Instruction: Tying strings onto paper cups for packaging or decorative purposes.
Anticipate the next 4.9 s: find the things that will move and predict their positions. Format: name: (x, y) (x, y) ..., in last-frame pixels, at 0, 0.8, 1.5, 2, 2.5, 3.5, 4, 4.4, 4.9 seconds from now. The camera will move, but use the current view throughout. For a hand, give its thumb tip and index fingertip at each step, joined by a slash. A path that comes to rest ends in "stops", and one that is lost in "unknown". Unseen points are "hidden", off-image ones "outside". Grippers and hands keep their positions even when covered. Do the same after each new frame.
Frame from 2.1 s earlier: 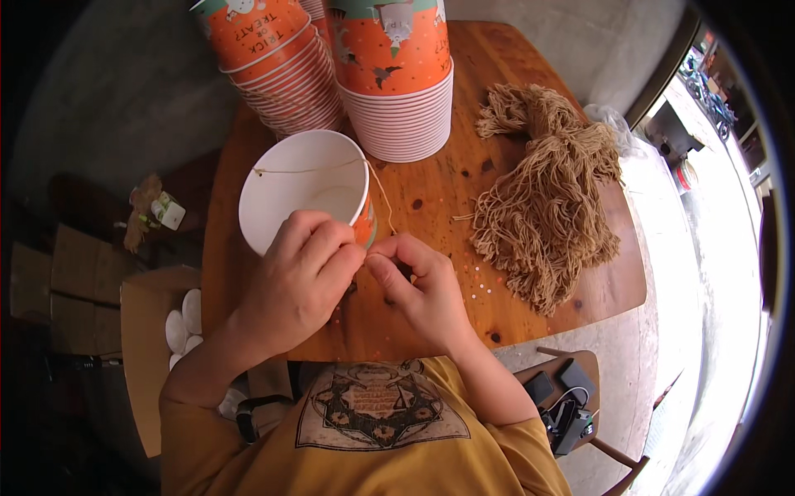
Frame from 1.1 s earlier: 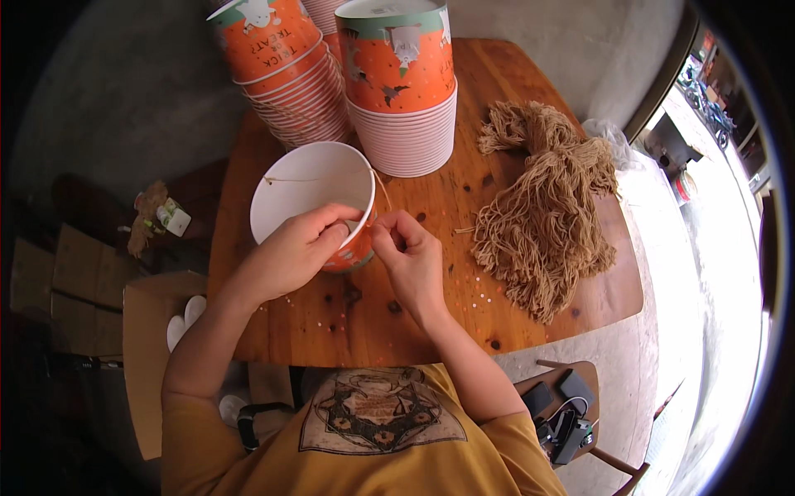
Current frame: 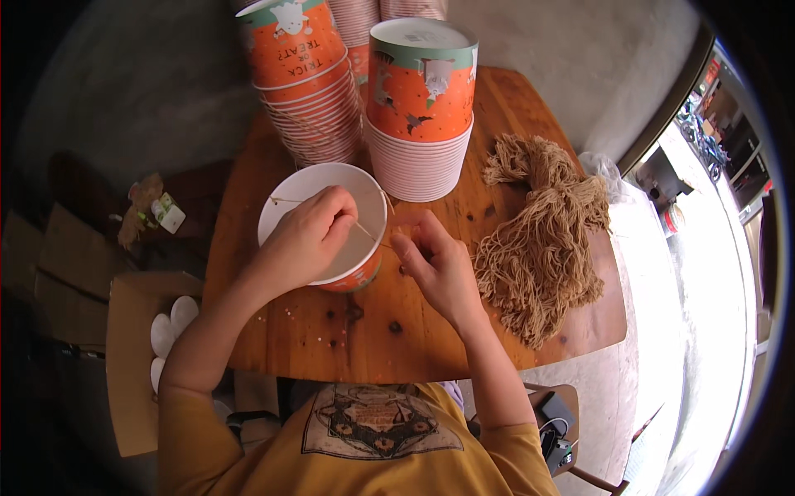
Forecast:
orange Halloween paper cup: (323, 227) (332, 223) (334, 225) (339, 226) (337, 229) (337, 225) (328, 226) stops
piece of brown twine: (371, 236) (389, 219) (395, 209) (304, 206) (395, 238) (393, 245) (387, 246) (384, 247) (379, 248)
left hand: (349, 220)/(345, 215) (377, 233)/(387, 229) (401, 237)/(404, 247) (398, 234)/(405, 236) (388, 246)/(395, 230) (383, 246)/(381, 239) (382, 244)/(379, 237) (375, 244)/(372, 237) (371, 247)/(365, 240)
right hand: (393, 241)/(397, 225) (398, 240)/(404, 230) (418, 212)/(417, 207) (390, 262)/(402, 257) (409, 249)/(413, 242) (398, 256)/(408, 250) (391, 260)/(403, 255) (388, 258)/(400, 253) (384, 257)/(395, 250)

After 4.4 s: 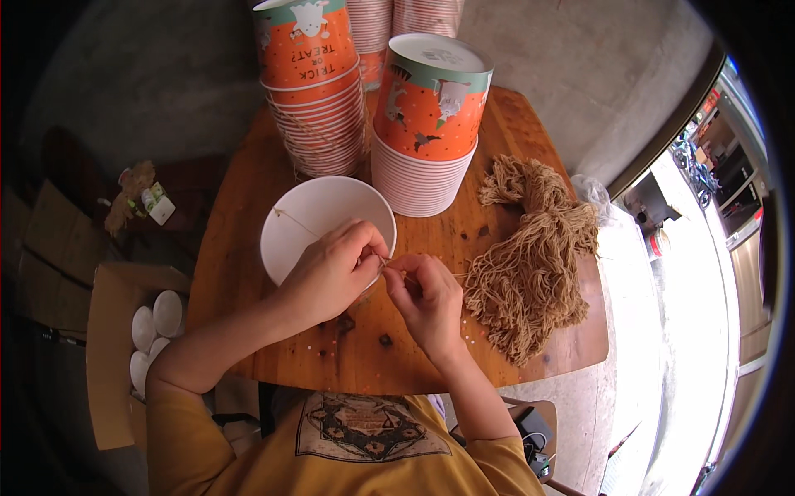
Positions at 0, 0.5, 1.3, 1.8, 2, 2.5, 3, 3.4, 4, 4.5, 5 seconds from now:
piece of brown twine: (384, 262) (379, 262) (397, 251) (403, 254) (401, 255) (398, 257) (401, 261) (401, 260) (396, 264) (395, 267) (393, 271)
left hand: (375, 258)/(373, 251) (371, 261)/(367, 254) (387, 254)/(399, 220) (396, 255)/(402, 230) (394, 255)/(399, 232) (390, 259)/(397, 236) (392, 257)/(399, 234) (392, 256)/(398, 238) (392, 256)/(398, 237) (381, 267)/(388, 252) (374, 266)/(378, 260)
right hand: (387, 273)/(399, 269) (383, 272)/(394, 265) (403, 250)/(398, 255) (405, 268)/(413, 255) (402, 268)/(409, 258) (401, 261)/(402, 256) (403, 272)/(410, 261) (402, 275)/(408, 265) (402, 270)/(409, 266) (400, 273)/(409, 269) (403, 281)/(411, 271)

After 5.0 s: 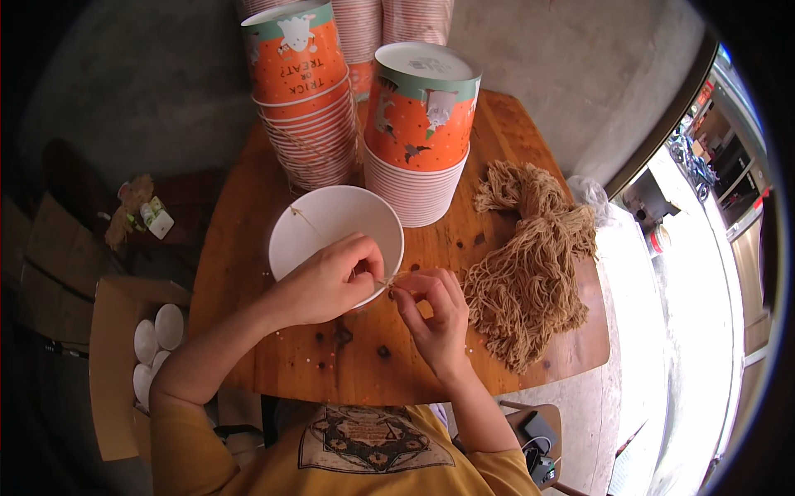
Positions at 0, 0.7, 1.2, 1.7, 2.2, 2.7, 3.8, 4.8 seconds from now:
orange Halloween paper cup: (337, 247) (339, 240) (353, 240) (350, 243) (351, 242) (353, 242) (350, 238) (303, 267)
piece of brown twine: (388, 283) (392, 261) (399, 269) (401, 271) (403, 271) (400, 274) (396, 284) (328, 284)
left hand: (368, 279)/(372, 273) (375, 287)/(369, 277) (382, 280)/(381, 276) (386, 280)/(381, 273) (385, 278)/(384, 275) (386, 279)/(381, 278) (375, 277)/(373, 278) (296, 311)/(301, 303)
right hand: (398, 292)/(405, 283) (397, 294)/(402, 284) (402, 291)/(407, 282) (405, 294)/(410, 286) (402, 298)/(414, 281) (399, 291)/(408, 277) (402, 301)/(407, 291) (341, 268)/(340, 258)

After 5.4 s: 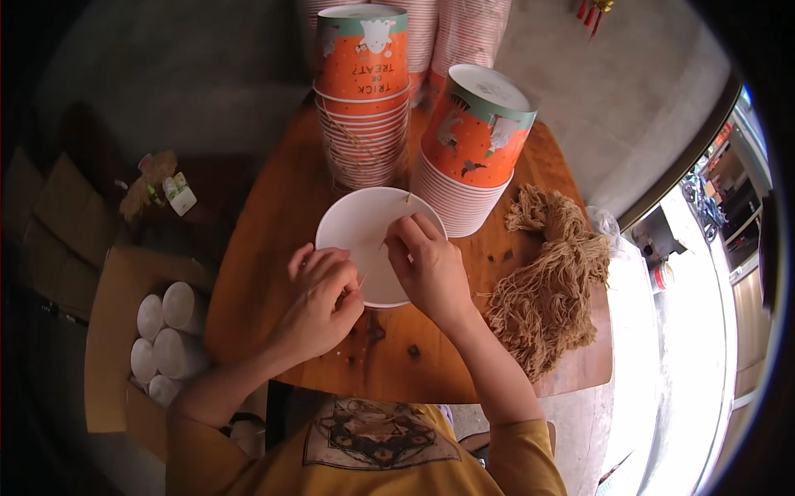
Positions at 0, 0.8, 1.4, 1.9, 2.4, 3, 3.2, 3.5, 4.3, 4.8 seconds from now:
orange Halloween paper cup: (379, 248) (364, 253) (346, 8) (369, 51) stops
orange Halloween paper cup: (477, 128) (477, 128) (477, 128) (477, 128) (477, 117) (505, 138) (434, 226) (385, 254) (388, 263) (388, 263)
piece of brown twine: (379, 252) (368, 306) (366, 65) hidden hidden hidden hidden hidden hidden hidden
piece of brown twine: hidden hidden hidden hidden hidden hidden hidden hidden (417, 351) (487, 370)
left hand: (351, 294)/(351, 284) (304, 277)/(319, 274) (242, 273)/(248, 259) (352, 281)/(358, 259) (451, 234)/(459, 188) (449, 246)/(449, 189) (407, 294)/(412, 279) (389, 317)/(400, 301) (388, 358)/(393, 355) (381, 338)/(390, 325)
right hand: (396, 245)/(397, 239) (422, 305)/(419, 282) (388, 44)/(382, 53) (420, 147)/(424, 106) (493, 94)/(498, 79) (597, 213)/(604, 193) (542, 264)/(540, 251) (528, 268)/(527, 262) (461, 346)/(457, 326) (409, 342)/(415, 339)

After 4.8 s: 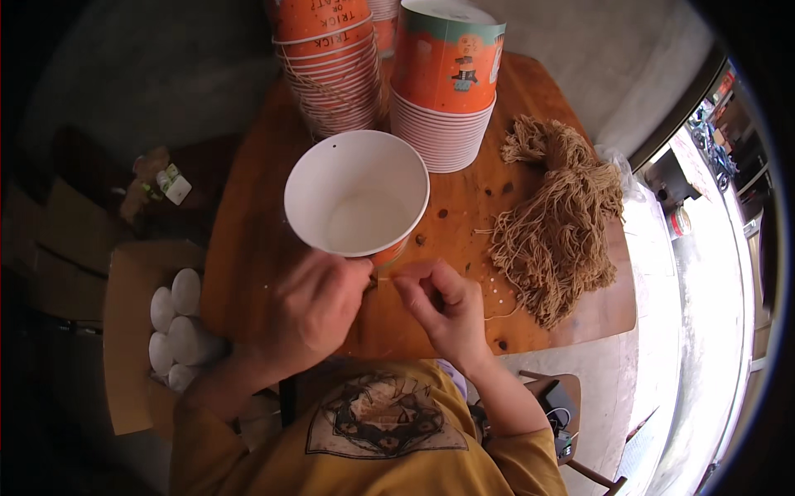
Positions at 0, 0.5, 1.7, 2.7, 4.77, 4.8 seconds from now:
orange Halloween paper cup: (358, 198) (348, 190) (343, 189) (346, 195) (364, 197) (363, 199)
piece of brown twine: (489, 315) (484, 309) (481, 275) (413, 231) (404, 234) (403, 235)
left hand: (362, 284)/(366, 267) (364, 239)/(376, 216) (367, 239)/(378, 218) (376, 221)/(380, 208) (422, 217)/(431, 216) (419, 216)/(428, 214)
right hand: (398, 287)/(405, 284) (399, 247)/(406, 248) (386, 233)/(402, 229) (417, 232)/(423, 220) (416, 240)/(423, 237) (416, 241)/(423, 237)

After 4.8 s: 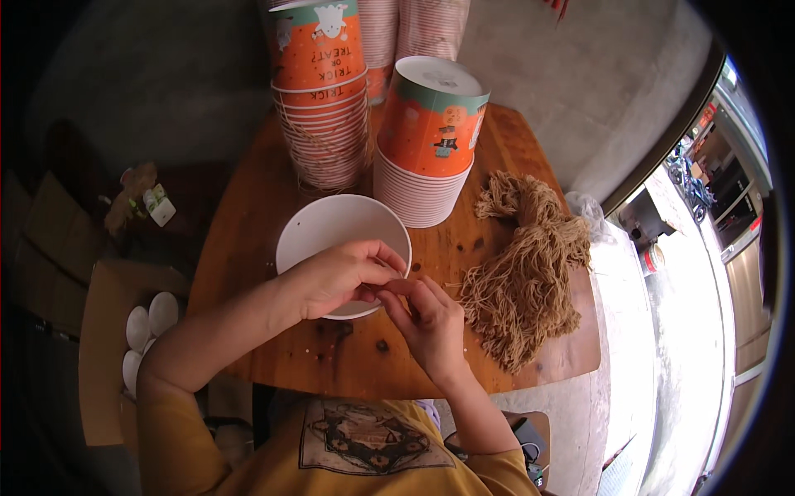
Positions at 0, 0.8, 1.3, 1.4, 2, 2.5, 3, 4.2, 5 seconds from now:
piece of brown twine: (379, 289) (390, 280) (393, 283) (394, 283) (395, 283) (399, 284) (397, 283) (400, 282) (402, 293)
left hand: (394, 273)/(402, 270) (388, 270)/(393, 258) (386, 284)/(384, 276) (383, 279)/(381, 271) (386, 284)/(383, 268) (392, 280)/(394, 253) (394, 277)/(391, 245) (394, 283)/(398, 253) (384, 283)/(386, 279)
right hand: (390, 295)/(396, 291) (400, 282)/(410, 280) (398, 286)/(408, 284) (398, 288)/(408, 286) (397, 290)/(405, 287) (410, 287)/(416, 276) (406, 288)/(411, 280) (406, 288)/(413, 281) (412, 296)/(414, 293)

